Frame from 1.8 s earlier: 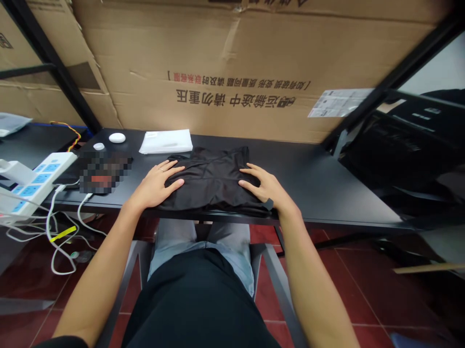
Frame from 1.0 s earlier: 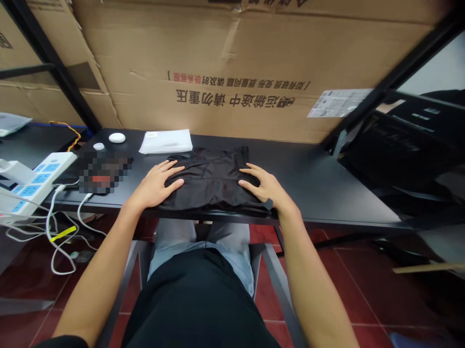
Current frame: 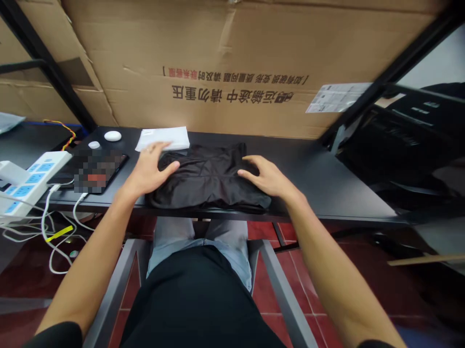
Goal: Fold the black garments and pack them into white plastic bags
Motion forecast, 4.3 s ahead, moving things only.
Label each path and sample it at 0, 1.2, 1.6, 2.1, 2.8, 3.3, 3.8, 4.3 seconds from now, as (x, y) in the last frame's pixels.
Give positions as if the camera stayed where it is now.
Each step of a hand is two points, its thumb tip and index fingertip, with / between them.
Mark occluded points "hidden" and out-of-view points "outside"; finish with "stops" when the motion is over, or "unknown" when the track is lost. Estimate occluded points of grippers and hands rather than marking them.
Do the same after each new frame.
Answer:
black garment: (209, 177) (213, 183) (212, 183) (204, 166) (188, 168) (220, 165) (208, 171) (218, 154)
left hand: (177, 161)/(173, 143) (184, 190)/(188, 176) (164, 197)/(166, 196) (167, 151)/(167, 145) (149, 164)/(154, 163) (212, 151)/(222, 149) (195, 181)/(183, 177) (216, 159)/(218, 156)
right hand: (238, 169)/(239, 157) (252, 183)/(246, 180) (260, 200)/(258, 200) (247, 155)/(248, 155) (211, 175)/(193, 170) (239, 159)/(225, 153) (231, 177)/(219, 174) (227, 180)/(216, 180)

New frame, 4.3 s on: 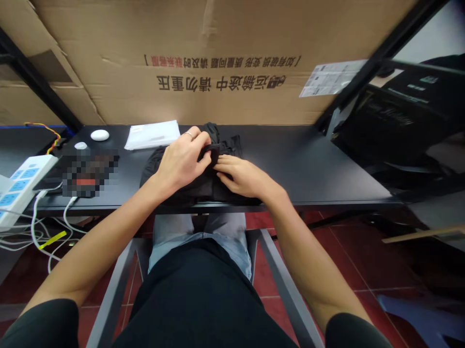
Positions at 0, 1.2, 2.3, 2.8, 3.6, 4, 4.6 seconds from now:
black garment: (209, 147) (217, 153) (275, 121) (211, 174) (211, 167) (204, 170) hidden
white plastic bag: (153, 134) (153, 134) (203, 165) (204, 152) (204, 150) (202, 159) (208, 159)
left hand: (207, 152)/(209, 149) (214, 135)/(216, 140) (198, 168)/(199, 162) (190, 159)/(198, 160) (202, 157)/(204, 158) (188, 163)/(178, 160) (189, 172)/(179, 179)
right hand: (220, 174)/(209, 174) (227, 162)/(212, 140) (262, 126)/(270, 113) (222, 173)/(198, 162) (219, 158)/(217, 163) (213, 173)/(212, 172) (191, 173)/(192, 176)

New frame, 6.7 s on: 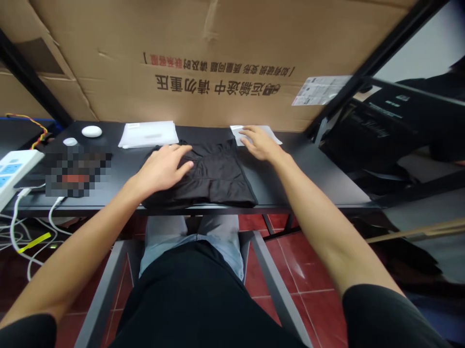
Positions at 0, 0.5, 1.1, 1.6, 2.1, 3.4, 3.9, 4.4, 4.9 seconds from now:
black garment: (202, 175) (202, 173) (207, 177) (202, 179) (196, 165) (208, 164) (199, 168) (196, 158) (221, 165)
white plastic bag: (240, 141) (255, 135) stops
left hand: (191, 161)/(191, 149) (180, 141)/(183, 139) (177, 191)/(182, 178) (149, 191)/(150, 191) (155, 153)/(150, 148) (196, 152)/(206, 151) (193, 174)/(188, 160) (184, 164)/(182, 161) (214, 166)/(216, 165)

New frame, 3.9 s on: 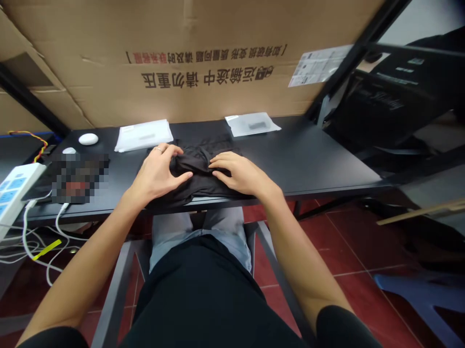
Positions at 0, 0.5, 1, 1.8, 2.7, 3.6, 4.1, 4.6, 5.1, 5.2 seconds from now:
black garment: (195, 164) (190, 154) (216, 158) (202, 157) (210, 157) (201, 166) (196, 172) (199, 173) (194, 163) (195, 163)
white plastic bag: (144, 135) (144, 135) (144, 135) (144, 135) (146, 135) (193, 161) (194, 153) (189, 155) (192, 150) (194, 150)
left hand: (189, 171)/(183, 157) (179, 161)/(176, 159) (209, 160)/(211, 159) (198, 144)/(198, 149) (138, 144)/(141, 141) (186, 167)/(191, 162) (180, 161)/(187, 160) (174, 151)/(178, 158) (180, 154)/(181, 157) (180, 156)/(179, 159)
right hand: (214, 171)/(206, 170) (206, 178)/(196, 171) (225, 167)/(211, 153) (215, 172)/(206, 155) (221, 166)/(204, 138) unknown

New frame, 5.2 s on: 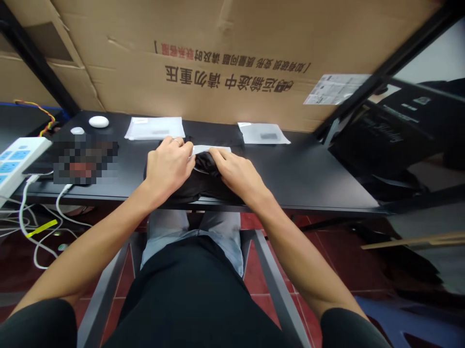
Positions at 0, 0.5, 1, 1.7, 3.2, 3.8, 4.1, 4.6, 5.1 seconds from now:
black garment: (202, 187) (202, 187) (202, 187) (202, 187) (202, 187) (202, 187) (210, 169) (216, 165) (215, 173)
white plastic bag: (209, 150) (209, 151) (208, 158) (212, 161) (266, 127) stops
left hand: (194, 154)/(191, 156) (196, 160)/(192, 161) (196, 168)/(184, 164) (192, 169)/(180, 179) (187, 179)/(188, 163) (186, 144)/(184, 136) (188, 137)/(190, 132) (183, 136)/(188, 134) (175, 180)/(180, 169)
right hand: (223, 164)/(208, 154) (216, 172)/(205, 153) (212, 175)/(211, 168) (196, 176)/(190, 178) (262, 141)/(253, 134) (245, 134)/(240, 129) (233, 140)/(232, 139) (242, 140)/(239, 139) (245, 185)/(237, 177)

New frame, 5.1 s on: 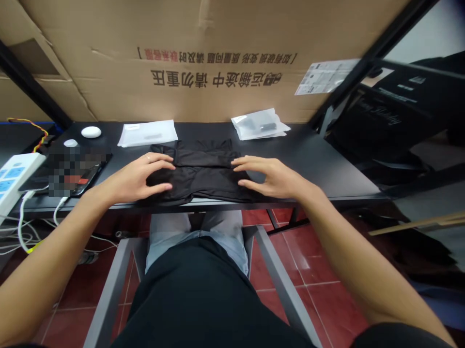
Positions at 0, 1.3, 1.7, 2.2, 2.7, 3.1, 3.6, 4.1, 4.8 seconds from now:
black garment: (203, 176) (197, 163) (190, 163) (166, 163) (206, 166) (196, 163) (194, 160) (214, 151) (218, 160)
left hand: (169, 185)/(175, 173) (154, 150)/(154, 144) (145, 174)/(149, 163) (140, 155)/(148, 151) (196, 158)/(206, 155) (192, 174)/(184, 158) (183, 174)/(177, 173) (210, 160)/(213, 155) (216, 161)/(204, 163)
right hand: (240, 184)/(231, 176) (237, 150)/(240, 148) (216, 156)/(208, 152) (177, 188)/(172, 172) (216, 163)/(209, 153) (212, 172)/(205, 173) (210, 174)/(203, 174) (219, 170)/(215, 170) (232, 175)/(221, 164)

